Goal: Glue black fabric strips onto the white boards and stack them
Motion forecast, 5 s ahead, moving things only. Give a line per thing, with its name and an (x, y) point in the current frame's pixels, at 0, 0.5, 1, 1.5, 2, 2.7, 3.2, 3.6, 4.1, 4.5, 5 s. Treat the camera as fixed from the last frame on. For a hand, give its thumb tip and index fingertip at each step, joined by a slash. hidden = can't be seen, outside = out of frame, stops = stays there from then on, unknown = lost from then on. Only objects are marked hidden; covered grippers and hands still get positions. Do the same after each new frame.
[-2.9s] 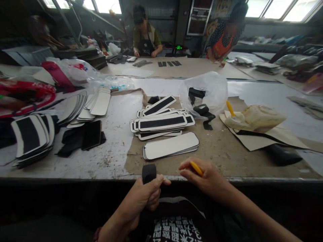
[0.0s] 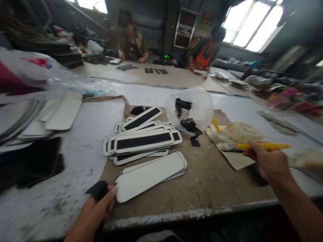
yellow-handled glue brush: (252, 147) (145, 179) (156, 172) (185, 162) (167, 182) (174, 172) (179, 166) (155, 196) (108, 238) (130, 217) (134, 219)
bunch of black fabric strips: (98, 192) (93, 197) (92, 196) (92, 195) (91, 195) (64, 212) (93, 199) (76, 222) outside outside (80, 236)
black fabric strip: hidden hidden hidden hidden hidden hidden hidden hidden hidden (117, 241) (118, 234)
left hand: (120, 184)/(115, 196) (113, 193)/(112, 198) (112, 192)/(110, 199) (115, 189)/(114, 197) (115, 188)/(113, 199) (93, 199)/(99, 204) (115, 194)/(113, 200) (91, 204)/(102, 205) (78, 208)/(85, 207) (68, 210)/(75, 214) (108, 230)/(111, 231)
right hand: (243, 140)/(246, 143) (141, 174)/(145, 176) (150, 169)/(155, 170) (180, 160)/(182, 161) (163, 180)/(160, 181) unknown

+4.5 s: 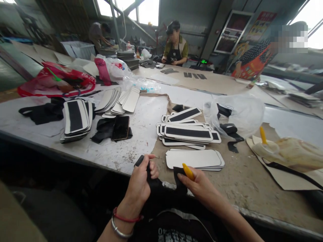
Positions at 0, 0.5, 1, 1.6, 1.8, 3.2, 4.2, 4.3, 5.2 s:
yellow-handled glue brush: (188, 173) (190, 176) (183, 150) (176, 152) (176, 153) (214, 150) (216, 149) (222, 149) (219, 155)
bunch of black fabric strips: (147, 169) (157, 171) (153, 155) (155, 154) (157, 153) (158, 152) hidden hidden (154, 155)
black fabric strip: (180, 183) (179, 180) (195, 167) (190, 167) (190, 168) (189, 159) stops
left hand: (151, 154)/(155, 158) (176, 173)/(172, 178) (168, 158)/(165, 162) (169, 156)/(166, 159) (169, 157)/(167, 161) (172, 157)/(166, 161) unknown
right hand: (178, 176)/(185, 182) (182, 182)/(185, 187) (180, 159)/(187, 159) (175, 158)/(178, 160) (175, 158)/(178, 160) (211, 155)/(214, 156) (212, 154)/(218, 156) (217, 152)/(221, 155) (217, 156)/(214, 156)

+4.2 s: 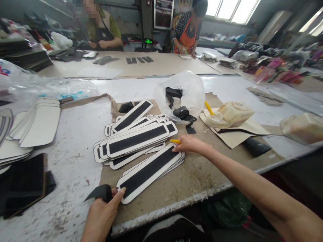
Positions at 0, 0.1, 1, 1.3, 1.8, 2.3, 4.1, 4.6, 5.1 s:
yellow-handled glue brush: (176, 142) (181, 139) (180, 149) (182, 147) (180, 149) (180, 144) (228, 109) hidden hidden
bunch of black fabric strips: hidden hidden (88, 210) (91, 206) (75, 215) (73, 208) hidden hidden (107, 199)
white rounded board: (150, 171) (150, 171) (148, 175) (147, 177) (139, 179) (137, 178) (131, 144) stops
black fabric strip: (150, 171) (150, 172) (149, 174) (148, 176) (140, 177) (138, 177) (131, 144) stops
white rounded board: hidden hidden hidden hidden hidden hidden (150, 172) (153, 172) (157, 173)
right hand: (173, 151)/(180, 148) (177, 146)/(183, 146) (177, 151)/(176, 151) (177, 150)/(178, 152) (173, 155)/(175, 157) (168, 151)/(179, 153) (223, 107)/(226, 109) unknown

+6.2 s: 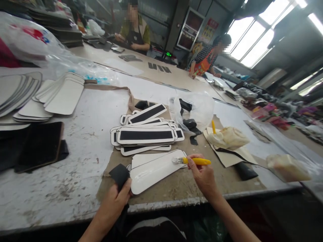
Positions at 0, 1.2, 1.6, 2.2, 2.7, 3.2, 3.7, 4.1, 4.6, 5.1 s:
yellow-handled glue brush: (192, 161) (167, 183) (180, 171) (207, 165) (153, 203) (151, 201) (169, 177) (148, 166) (146, 164) (144, 164)
bunch of black fabric strips: hidden (121, 174) (121, 175) (112, 179) (112, 211) (106, 204) (110, 186) (111, 180) (112, 179) (116, 171)
black fabric strip: hidden hidden hidden hidden hidden (132, 210) (172, 191) (164, 180) stops
right hand: (189, 159)/(188, 160) (162, 183)/(159, 182) (176, 169)/(175, 168) (205, 164)/(202, 161) (138, 214)/(139, 218) (138, 212)/(147, 217) (165, 184)/(173, 188) (147, 173)/(154, 176) (146, 169)/(151, 171) (146, 170)/(149, 169)

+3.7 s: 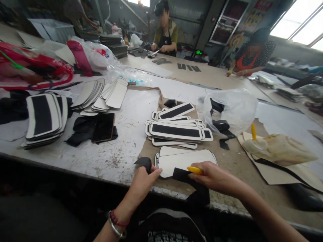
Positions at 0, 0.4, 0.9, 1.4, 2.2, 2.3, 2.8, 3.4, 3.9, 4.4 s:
yellow-handled glue brush: (195, 171) (174, 157) (173, 156) (171, 155) (171, 156) (183, 159) (217, 161) (212, 160) stops
bunch of black fabric strips: (144, 164) (145, 161) (146, 160) (149, 154) (151, 154) (149, 155) (145, 157) stops
black fabric strip: (198, 184) (190, 173) (189, 172) (189, 171) (189, 172) (189, 169) (182, 166) stops
left hand: (161, 168)/(157, 172) (158, 167)/(156, 172) (159, 167)/(156, 171) (164, 159)/(157, 167) (164, 159)/(157, 165) (163, 160)/(155, 165) (160, 161)/(150, 169) stops
right hand: (191, 176)/(198, 181) (174, 163)/(179, 167) (173, 159)/(176, 162) (173, 160)/(175, 161) (176, 163)/(177, 161) (187, 166)/(189, 164) (215, 164)/(214, 167) (209, 163)/(211, 162) (208, 161)/(208, 159) (208, 160)/(209, 161)

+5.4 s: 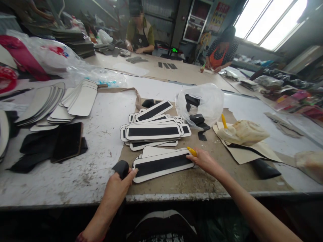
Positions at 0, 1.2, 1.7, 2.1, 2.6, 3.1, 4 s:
yellow-handled glue brush: (193, 152) (197, 165) (191, 163) (186, 161) (180, 159) (179, 155) (176, 160)
bunch of black fabric strips: (121, 169) (99, 184) (87, 190) (76, 196) (57, 206) (78, 194) (99, 188)
white rounded board: (163, 165) (136, 189) (121, 195) (104, 201) (77, 211) (120, 185) (140, 176)
black fabric strip: (163, 165) (151, 176) (144, 177) (138, 178) (129, 179) (134, 175) (145, 175)
left hand: (137, 168)/(132, 175) (113, 178)/(115, 173) unknown
right hand: (188, 155)/(192, 156) (181, 157)/(186, 165) unknown

